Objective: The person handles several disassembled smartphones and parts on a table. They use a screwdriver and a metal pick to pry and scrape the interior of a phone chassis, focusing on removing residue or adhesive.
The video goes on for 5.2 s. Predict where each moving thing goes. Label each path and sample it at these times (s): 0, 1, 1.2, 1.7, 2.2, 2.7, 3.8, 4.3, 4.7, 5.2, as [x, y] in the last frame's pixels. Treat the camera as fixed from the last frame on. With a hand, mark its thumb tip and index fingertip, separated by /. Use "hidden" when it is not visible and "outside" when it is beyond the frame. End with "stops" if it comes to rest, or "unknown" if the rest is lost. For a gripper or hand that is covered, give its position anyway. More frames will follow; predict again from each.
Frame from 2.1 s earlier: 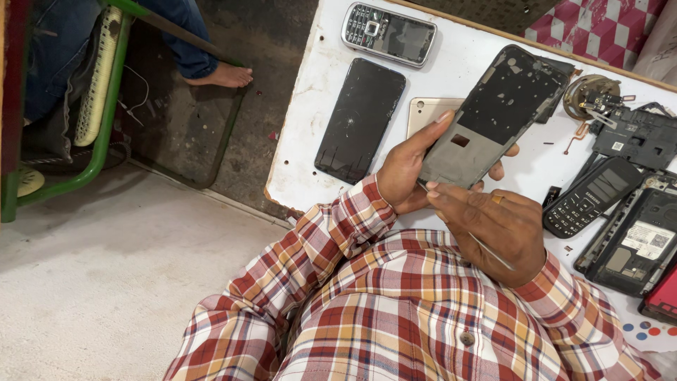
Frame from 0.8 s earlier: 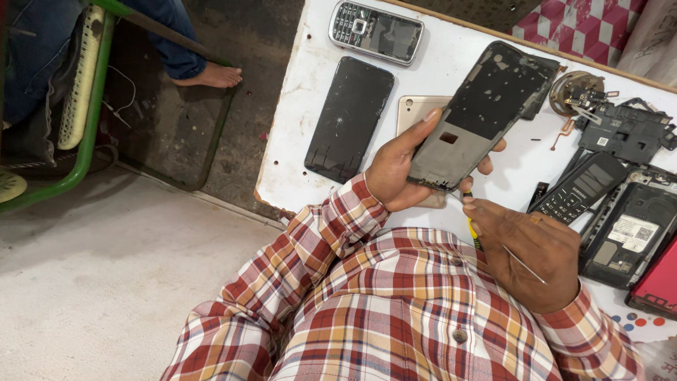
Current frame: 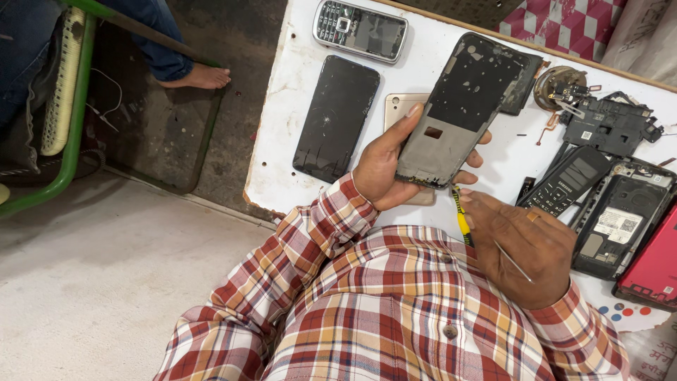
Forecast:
grey and black smartphone chassis: [460, 112] [432, 103] [386, 88] [272, 76] [258, 73] [411, 70] [429, 80] stops
thin metal tweezers: [493, 239] [577, 236] [577, 226] [535, 228] [525, 232] [508, 238] [479, 214] [506, 218] [485, 210] [477, 206]
yellow and black screwdriver: [462, 217] [462, 217] [462, 217] [462, 217] [462, 217] [462, 217] [462, 217] [462, 217] [473, 195] [466, 195]
left hand: [414, 108]/[467, 112] [379, 94]/[445, 96] [339, 90]/[403, 85] [235, 95]/[295, 70] [215, 93]/[278, 63] [356, 77]/[424, 65] [377, 83]/[445, 81] stops
right hand: [473, 213]/[467, 195] [549, 219]/[534, 205] [554, 213]/[542, 197] [509, 207]/[507, 193] [500, 210]/[502, 198] [481, 216]/[479, 205] [461, 206]/[458, 188] [483, 204]/[485, 186] [470, 198]/[480, 188] [459, 195]/[469, 183]

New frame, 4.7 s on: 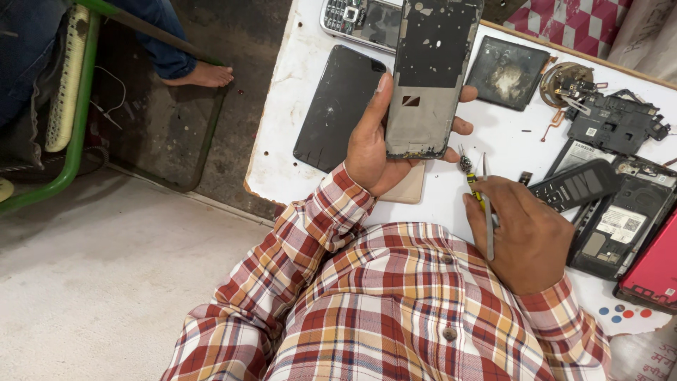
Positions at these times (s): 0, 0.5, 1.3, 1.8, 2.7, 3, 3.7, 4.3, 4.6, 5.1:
grey and black smartphone chassis: [432, 77] [432, 77] [448, 92] [453, 108] [458, 112] [455, 111] [446, 118] [450, 122] [459, 125] [470, 143]
thin metal tweezers: [489, 210] [481, 205] [505, 218] [503, 229] [505, 228] [514, 232] [505, 233] [499, 222] [505, 209] [548, 154]
yellow and black screwdriver: [477, 194] [470, 194] [474, 210] stops
left hand: [380, 79]/[449, 78] [378, 78]/[449, 77] [399, 87]/[461, 90] [402, 87]/[469, 105] [415, 97]/[474, 110] [419, 111]/[473, 103] [427, 131]/[468, 88] [431, 122]/[474, 94] [435, 121]/[482, 107] [444, 135]/[494, 133]
right hand: [473, 198]/[484, 187] [462, 194]/[473, 182] [485, 209]/[490, 185] [476, 230]/[480, 196] [478, 210]/[489, 200] [483, 208]/[494, 201] [483, 207]/[493, 204] [482, 196]/[488, 195] [490, 184]/[497, 186] [531, 128]/[542, 132]

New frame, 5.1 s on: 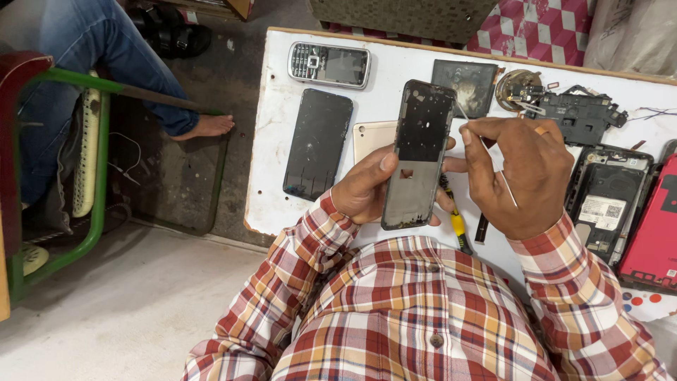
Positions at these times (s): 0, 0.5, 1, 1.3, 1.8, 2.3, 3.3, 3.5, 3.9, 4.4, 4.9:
thin metal tweezers: [488, 156] [494, 183] [491, 168] [497, 169] [522, 184] [516, 179] [509, 174] [507, 175] [505, 174] [498, 173] [508, 169]
left hand: [388, 154]/[445, 142] [374, 135]/[443, 144] [371, 131]/[444, 153] [370, 131]/[442, 151] [369, 129]/[441, 145] [375, 144]/[444, 153] [380, 164]/[446, 152] [380, 165]/[448, 150] [380, 165]/[447, 149] [379, 160]/[448, 151] [369, 136]/[439, 147]
right hand: [468, 135]/[477, 137] [476, 153]/[482, 151] [474, 146]/[480, 141] [477, 148]/[485, 144] [498, 162]/[508, 164] [494, 156]/[503, 155] [487, 151]/[495, 152] [486, 151]/[493, 153] [483, 152]/[493, 153] [482, 151]/[492, 152] [483, 147]/[494, 145]

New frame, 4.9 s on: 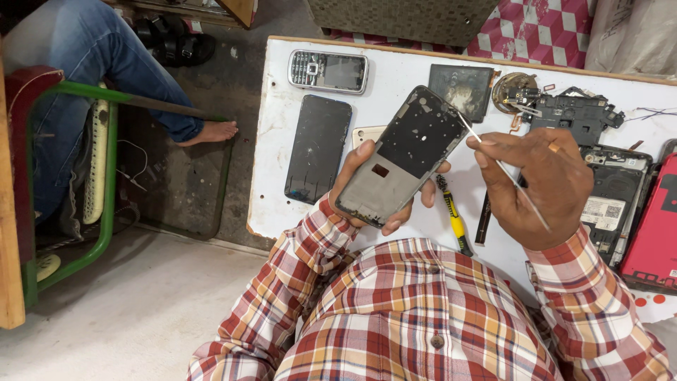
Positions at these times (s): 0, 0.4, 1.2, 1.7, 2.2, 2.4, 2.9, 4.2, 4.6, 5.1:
thin metal tweezers: [504, 170] [519, 172] [518, 175] [516, 173] [514, 174] [515, 173] [521, 171] [524, 190] [489, 218] [485, 218]
left hand: [366, 140]/[436, 150] [375, 146]/[445, 166] [368, 143]/[440, 155] [369, 145]/[443, 162] [369, 148]/[443, 162] [369, 147]/[443, 161] [372, 149]/[444, 156] [375, 154]/[444, 156] [370, 150]/[434, 145] [374, 151]/[431, 138]
right hand: [478, 149]/[488, 147] [489, 149]/[500, 151] [489, 157]/[501, 155] [486, 151]/[499, 151] [484, 154]/[497, 152] [486, 153]/[498, 151] [493, 148]/[502, 148] [491, 167]/[490, 169] [455, 198]/[454, 200] [450, 200]/[449, 202]

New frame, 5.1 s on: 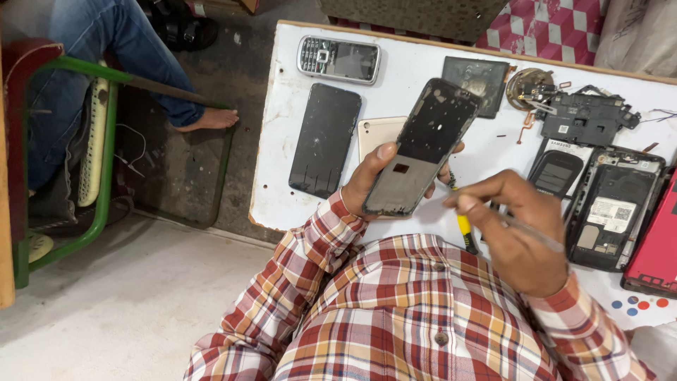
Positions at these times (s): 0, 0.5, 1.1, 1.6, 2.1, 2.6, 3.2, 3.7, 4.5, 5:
grey and black smartphone chassis: [423, 149] [413, 139] [425, 135] [422, 133] [435, 142] [434, 143] [419, 145] stops
thin metal tweezers: [501, 218] [467, 237] [457, 225] [423, 219] [484, 159] [551, 167] outside outside [546, 308] [535, 309]
left hand: [390, 145]/[447, 134] [381, 133]/[440, 135] [388, 123]/[437, 132] [384, 122]/[433, 130] [399, 129]/[438, 155] [394, 131]/[443, 136] [386, 130]/[438, 137] stops
right hand: [467, 198]/[465, 200] [439, 225]/[436, 223] [431, 220]/[426, 209] [393, 214]/[390, 204] [447, 146]/[450, 143] [521, 137]/[534, 129] outside outside [531, 294]/[528, 278] [519, 290]/[521, 275]

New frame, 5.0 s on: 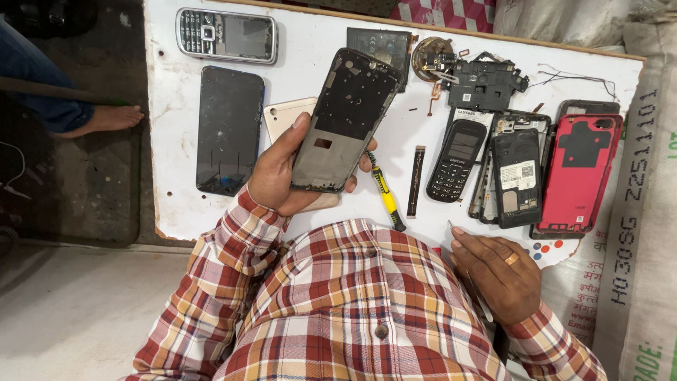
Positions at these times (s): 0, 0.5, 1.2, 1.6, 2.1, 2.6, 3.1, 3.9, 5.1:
grey and black smartphone chassis: [345, 123] [344, 122] [345, 116] [342, 116] [338, 122] [336, 121] [337, 123] [336, 121] [350, 144]
thin metal tweezers: [471, 273] [467, 270] [530, 241] [518, 229] [588, 152] [670, 63] [657, 60] [659, 103] [423, 147]
left hand: [301, 114]/[358, 113] [301, 114]/[360, 114] [302, 114]/[357, 113] [299, 111]/[356, 107] [297, 112]/[354, 109] [295, 114]/[352, 107] [297, 114]/[353, 106] [295, 113]/[350, 106] [314, 122]/[377, 136]
right hand: [455, 258]/[455, 244] [453, 262]/[450, 242] [507, 228]/[493, 222] [509, 220]/[493, 218] [649, 80]/[645, 97] [646, 59]/[644, 70] [675, 62]/[675, 62] [635, 97]/[639, 85] [405, 136]/[406, 114]

